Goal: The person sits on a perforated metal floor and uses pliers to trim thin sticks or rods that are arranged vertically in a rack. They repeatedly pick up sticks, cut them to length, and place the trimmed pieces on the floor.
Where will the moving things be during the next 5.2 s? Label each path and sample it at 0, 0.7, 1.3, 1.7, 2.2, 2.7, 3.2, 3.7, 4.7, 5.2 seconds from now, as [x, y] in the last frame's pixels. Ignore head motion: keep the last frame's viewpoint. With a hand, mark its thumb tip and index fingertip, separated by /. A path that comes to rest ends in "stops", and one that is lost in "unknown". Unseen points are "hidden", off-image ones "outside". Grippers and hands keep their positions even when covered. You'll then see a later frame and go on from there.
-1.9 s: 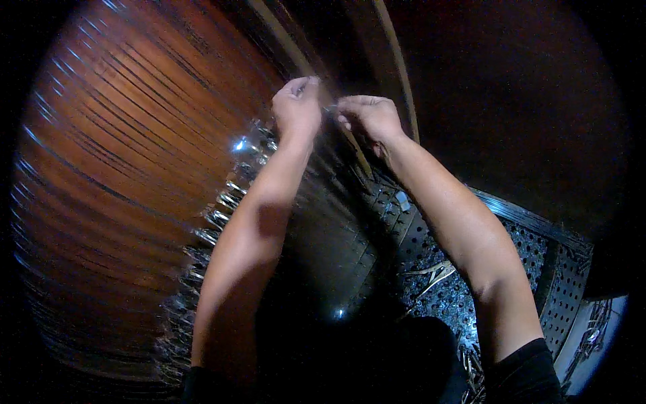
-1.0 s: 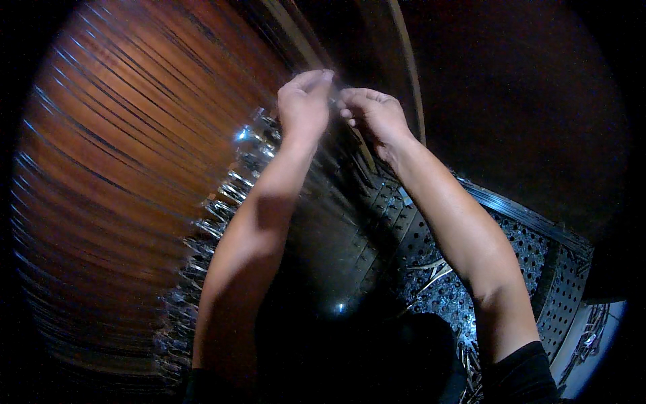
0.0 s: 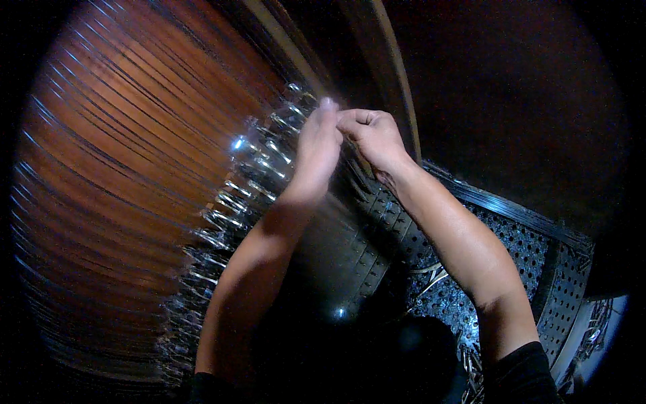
left hand: [325, 100]/[338, 108] [327, 89]/[319, 85] [322, 69]/[318, 72] [324, 74]/[319, 77] [327, 77]/[321, 79] [330, 78]/[324, 81] [319, 96]/[320, 93] [373, 263]/[391, 260] [331, 360]/[329, 355] [345, 370]/[347, 360]
right hand: [337, 116]/[332, 126] [355, 99]/[351, 103] [342, 97]/[338, 101] [343, 101]/[338, 104] [344, 100]/[339, 102] [346, 98]/[341, 99] [372, 132]/[364, 132] [384, 284]/[381, 283] [406, 203]/[418, 203] [448, 347]/[451, 348]

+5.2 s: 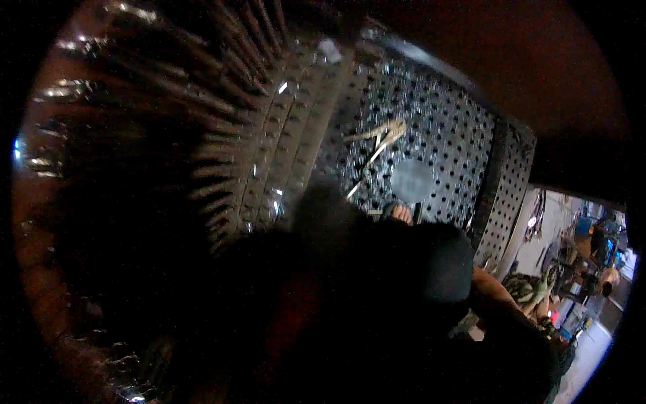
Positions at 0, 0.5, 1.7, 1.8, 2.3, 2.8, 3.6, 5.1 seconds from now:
silver locking pliers: hidden hidden hidden hidden hidden hidden [333, 309] [256, 396]
left hand: [320, 284]/[314, 268] [321, 300]/[316, 281] [288, 378]/[279, 368] [279, 383]/[272, 374] [318, 378]/[307, 366] [346, 337]/[334, 323] [315, 392]/[289, 377] outside
right hand: [410, 220]/[411, 221] [329, 194]/[332, 192] [418, 283]/[416, 271] [428, 297]/[426, 285] [401, 285]/[393, 275] [346, 219]/[348, 199] [332, 296]/[332, 285] [321, 398]/[316, 389]

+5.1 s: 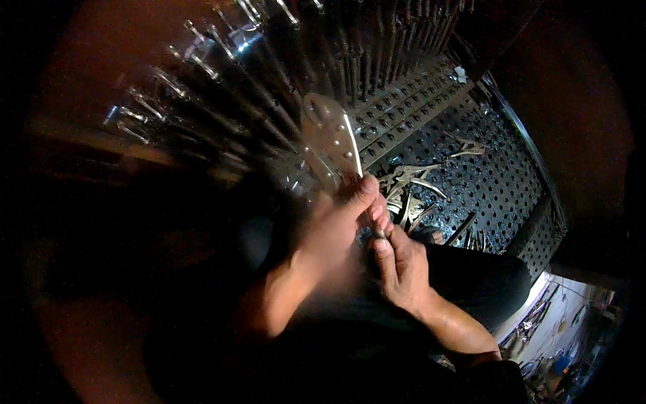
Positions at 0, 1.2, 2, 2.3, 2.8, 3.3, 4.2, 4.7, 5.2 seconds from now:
silver locking pliers: [338, 162] [366, 152] [323, 177] [313, 180] [296, 170] [343, 178] [387, 160] [396, 159] [353, 212]
left hand: [369, 178]/[375, 204] [384, 207]/[389, 212] [337, 183]/[358, 211] [341, 187]/[350, 226] [301, 156]/[321, 195] [384, 197]/[387, 204] [409, 197]/[396, 193] [399, 213]/[395, 210] [372, 209]/[393, 188]
right hand: [381, 238]/[376, 230] [416, 227]/[420, 239] [368, 254]/[364, 249] [353, 269]/[348, 259] [428, 203]/[369, 221] [394, 231]/[387, 233] [396, 226]/[392, 224] [416, 223]/[417, 231] [452, 201]/[436, 208]

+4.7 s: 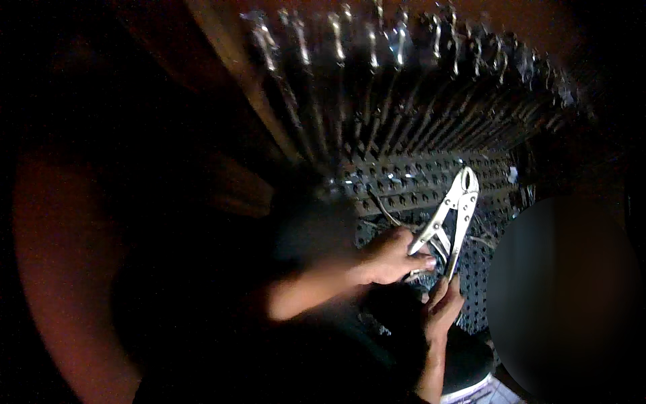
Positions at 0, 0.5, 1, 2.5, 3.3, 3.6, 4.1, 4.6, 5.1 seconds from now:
silver locking pliers: [451, 217] [439, 250] [398, 239] [406, 297] [420, 273] [408, 239] [379, 229] [337, 191] [293, 182]
silver locking pliers: hidden [465, 311] [416, 291] [519, 383] [433, 281] hidden hidden hidden hidden
left hand: [433, 263]/[427, 259] [460, 256]/[467, 245] [423, 250]/[430, 231] [396, 331]/[406, 311] [436, 293]/[429, 268] [424, 272]/[410, 260] [376, 295]/[353, 224] [163, 157]/[155, 134] [208, 100]/[191, 72]
right hand: [439, 278]/[433, 285] [469, 273]/[451, 272] [390, 290]/[413, 297] [461, 336]/[483, 303] [415, 272]/[426, 266] [421, 262]/[417, 245] [353, 272]/[368, 228] [325, 252]/[335, 193] [297, 243]/[294, 191]

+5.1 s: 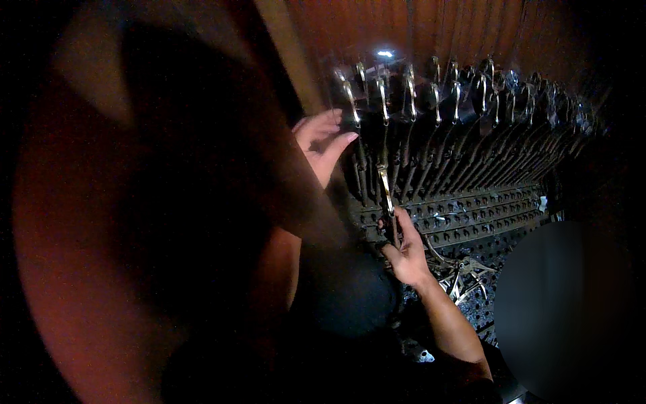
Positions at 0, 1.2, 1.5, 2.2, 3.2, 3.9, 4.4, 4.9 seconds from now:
silver locking pliers: [389, 202] [347, 180] [354, 177] [351, 178] [355, 177] [343, 165] [348, 166] [342, 176]
left hand: [351, 135]/[339, 111] [325, 123]/[329, 110] [337, 132]/[343, 128] [337, 134]/[343, 130] [339, 135]/[344, 132] [347, 205]/[354, 156] [345, 200]/[340, 158] [314, 185]/[324, 162]
right hand: [388, 248]/[390, 209] [356, 225]/[355, 190] [353, 220]/[352, 187] [348, 215]/[346, 184] [350, 213]/[350, 186] [340, 197]/[340, 177] [333, 194]/[337, 177] [320, 194]/[324, 182]

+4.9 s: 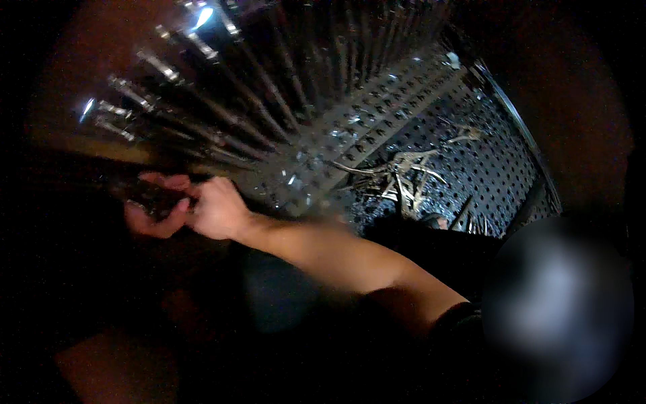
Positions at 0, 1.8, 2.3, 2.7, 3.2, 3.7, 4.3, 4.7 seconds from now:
silver locking pliers: [158, 199] [153, 179] stops
silver locking pliers: hidden [393, 183] [414, 168] [381, 180] [338, 210] [332, 198] [312, 212] [348, 198]
left hand: [177, 205]/[171, 177] [176, 266]/[172, 248] [355, 256]/[310, 213] [383, 250]/[391, 220] [369, 208]/[380, 221] [334, 198]/[369, 196] [337, 217]/[352, 240] [373, 234]/[371, 248]
right hand: [184, 210]/[182, 195] [407, 180]/[405, 186] [420, 240]/[412, 249] [415, 254]/[402, 260] [415, 238]/[378, 246] [392, 243]/[387, 247] [373, 266]/[365, 258] [393, 258]/[395, 263]

